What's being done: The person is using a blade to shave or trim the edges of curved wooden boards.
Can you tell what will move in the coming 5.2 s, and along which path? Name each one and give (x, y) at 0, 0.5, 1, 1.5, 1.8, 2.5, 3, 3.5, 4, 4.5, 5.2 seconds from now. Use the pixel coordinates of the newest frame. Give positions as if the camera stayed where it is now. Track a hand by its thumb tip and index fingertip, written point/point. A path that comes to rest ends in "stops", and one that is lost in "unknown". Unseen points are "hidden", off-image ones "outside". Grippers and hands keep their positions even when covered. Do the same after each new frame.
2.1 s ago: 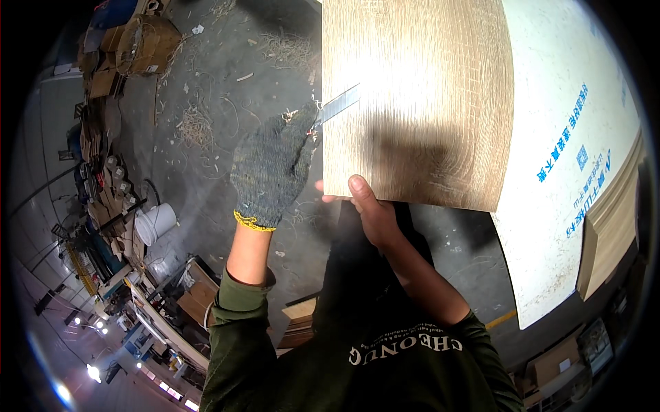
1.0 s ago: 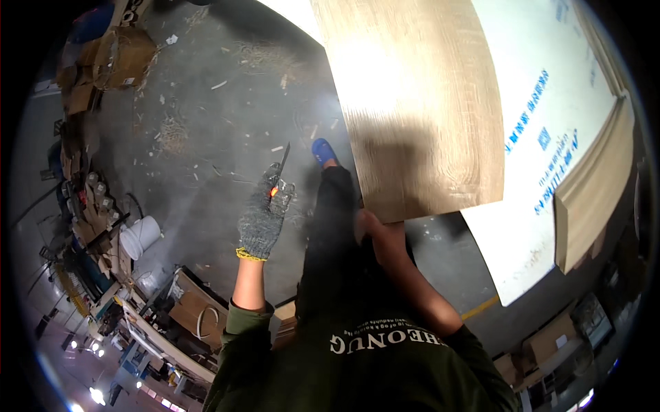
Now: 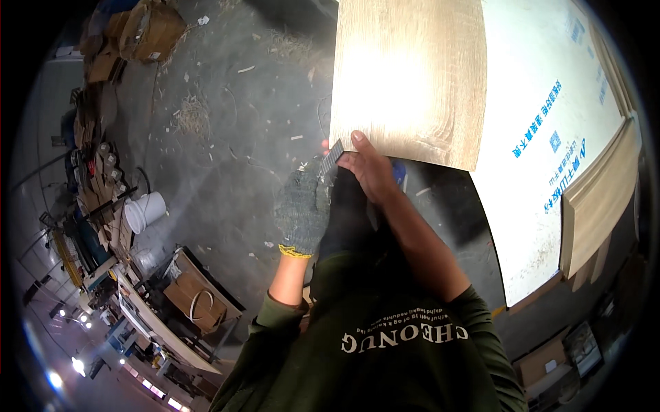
curved light wood-grain board: (410, 57) (408, 63) (409, 64) (411, 66) (408, 67) (410, 66) (420, 64) (420, 59) (418, 52) (418, 41) (408, 16)
orange and black utility knife: (320, 175) (317, 175) (316, 168) (318, 165) (311, 162) (301, 151) (318, 96) (311, 115) (315, 115) (322, 120) (331, 205)
left hand: (323, 179)/(316, 160) (318, 177)/(314, 160) (320, 174)/(315, 158) (319, 173)/(314, 157) (315, 172)/(310, 150) (305, 145)/(299, 127) (340, 99)/(359, 79) (340, 131)/(360, 110) (346, 126)/(364, 113) (353, 124)/(366, 108) (359, 217)/(373, 202)
right hand: (354, 131)/(333, 131) (354, 132)/(335, 131) (352, 133)/(332, 133) (354, 133)/(333, 133) (352, 132)/(332, 134) (356, 136)/(338, 136) (447, 96)/(466, 68) (440, 93)/(462, 60) (445, 93)/(466, 63) (450, 92)/(469, 63) (423, 110)/(445, 67)

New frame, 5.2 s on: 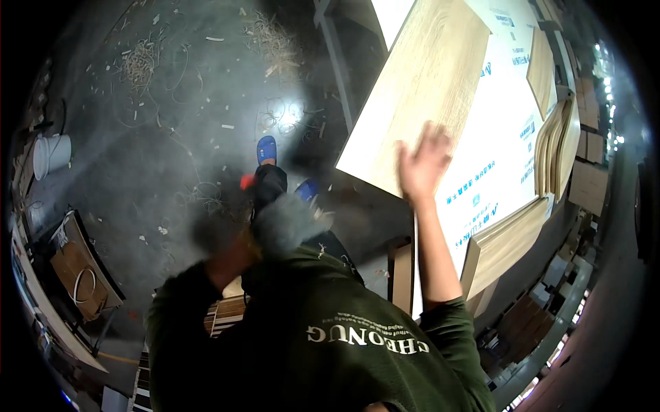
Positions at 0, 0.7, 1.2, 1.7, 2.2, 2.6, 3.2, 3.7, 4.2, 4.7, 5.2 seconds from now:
curved light wood-grain board: (428, 80) (427, 97) stops
orange and black utility knife: (287, 204) (302, 187) (316, 230) (313, 246) (292, 232) (287, 217) (327, 152) (327, 156) (324, 164) (261, 218) (319, 205)
left hand: (312, 221)/(329, 210) (310, 180)/(323, 169) (344, 234)/(357, 229) (332, 249)/(344, 245) (292, 219)/(298, 224) (290, 212)/(293, 217) (342, 157)/(348, 150) (340, 164)/(348, 155) (340, 178)/(344, 173) (273, 186)/(274, 184) (323, 216)/(319, 185)
right hand: (388, 147)/(420, 122) (345, 227)/(334, 215) (408, 165)/(426, 141) (405, 162)/(427, 139) (345, 187)/(361, 147) (345, 188)/(353, 156) (404, 166)/(428, 146) (406, 167)/(428, 147) (403, 172)/(430, 151) (355, 181)/(370, 138) (370, 201)/(390, 167)

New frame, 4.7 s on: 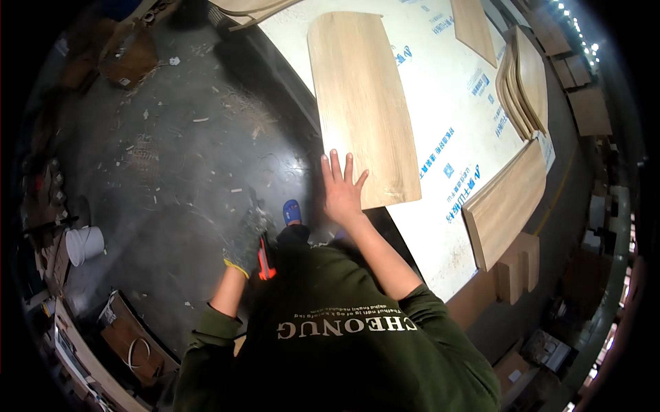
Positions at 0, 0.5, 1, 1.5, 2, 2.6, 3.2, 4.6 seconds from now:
orange and black utility knife: (262, 245) (305, 224) (327, 227) (324, 228) (325, 230) (320, 220) (320, 211) (318, 205)
left hand: (264, 219)/(265, 218) (311, 232)/(299, 209) (326, 231)/(327, 211) (328, 232)/(321, 214) (322, 231)/(320, 211) (320, 220)/(317, 200) (318, 211)/(317, 190) (320, 209)/(316, 188)
right hand: (332, 197)/(327, 158) (347, 208)/(352, 175) (374, 130)/(394, 109) stops

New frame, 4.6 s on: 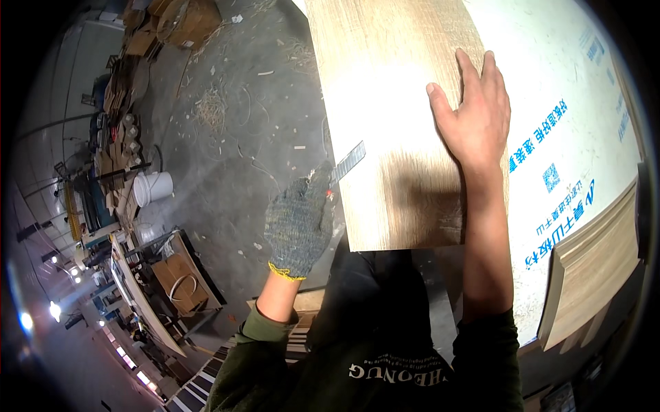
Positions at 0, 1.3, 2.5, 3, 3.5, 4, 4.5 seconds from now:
orange and black utility knife: (324, 193) (314, 160) (297, 141) (282, 135) (292, 149) (308, 155) (308, 140)
left hand: (328, 198)/(325, 167) (315, 173)/(314, 143) (307, 153)/(299, 134) (283, 139)/(286, 127) (296, 159)/(290, 140) (319, 157)/(321, 132) (316, 142)/(319, 113)
right hand: (436, 86)/(465, 52) (437, 87)/(466, 53) (425, 107)/(449, 61) (323, 133)/(323, 75) (344, 171)/(331, 130) (439, 74)/(473, 44) (440, 73)/(469, 43)

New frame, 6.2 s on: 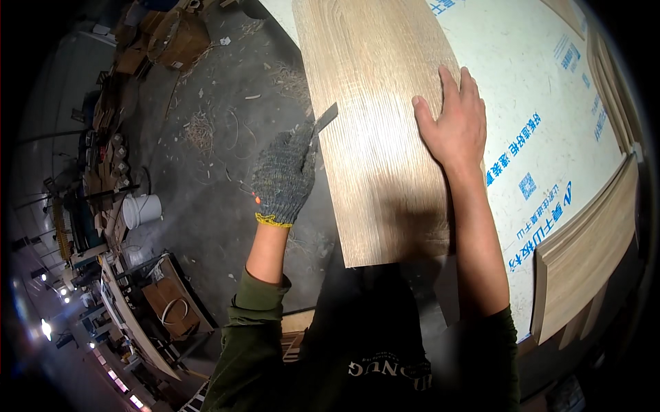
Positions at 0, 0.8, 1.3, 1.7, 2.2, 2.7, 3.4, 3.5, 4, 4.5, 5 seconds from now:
orange and black utility knife: (299, 148) (298, 147) (295, 142) (296, 135) (288, 168) (303, 224) (298, 142) (301, 139) (299, 139) (295, 136) (295, 130)
left hand: (306, 152)/(309, 125) (306, 148)/(308, 123) (304, 145)/(305, 116) (304, 133)/(303, 109) (292, 156)/(282, 140) (313, 226)/(311, 213) (315, 136)/(316, 118) (319, 135)/(317, 119) (313, 134)/(309, 118) (311, 132)/(308, 114) (310, 125)/(306, 110)

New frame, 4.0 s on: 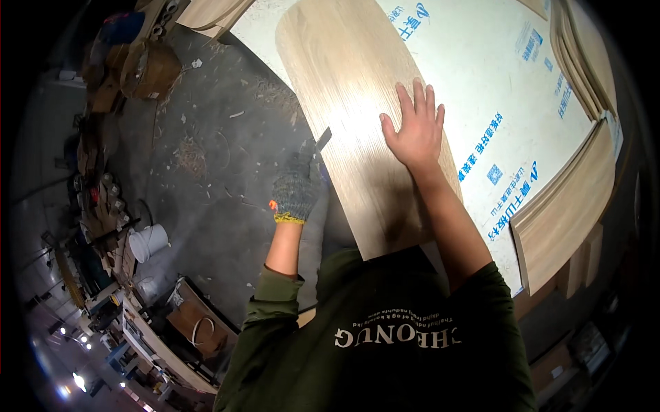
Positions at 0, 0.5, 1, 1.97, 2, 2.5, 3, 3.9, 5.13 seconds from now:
orange and black utility knife: (303, 166) (299, 163) (298, 158) (290, 210) (291, 211) (287, 134) (295, 123) (301, 140) (337, 262)
left hand: (314, 160)/(308, 145) (312, 158)/(306, 143) (310, 152)/(303, 139) (288, 187)/(293, 192) (287, 190)/(294, 194) (296, 131)/(295, 115) (311, 113)/(316, 95) (319, 131)/(323, 113) (364, 284)/(367, 274)

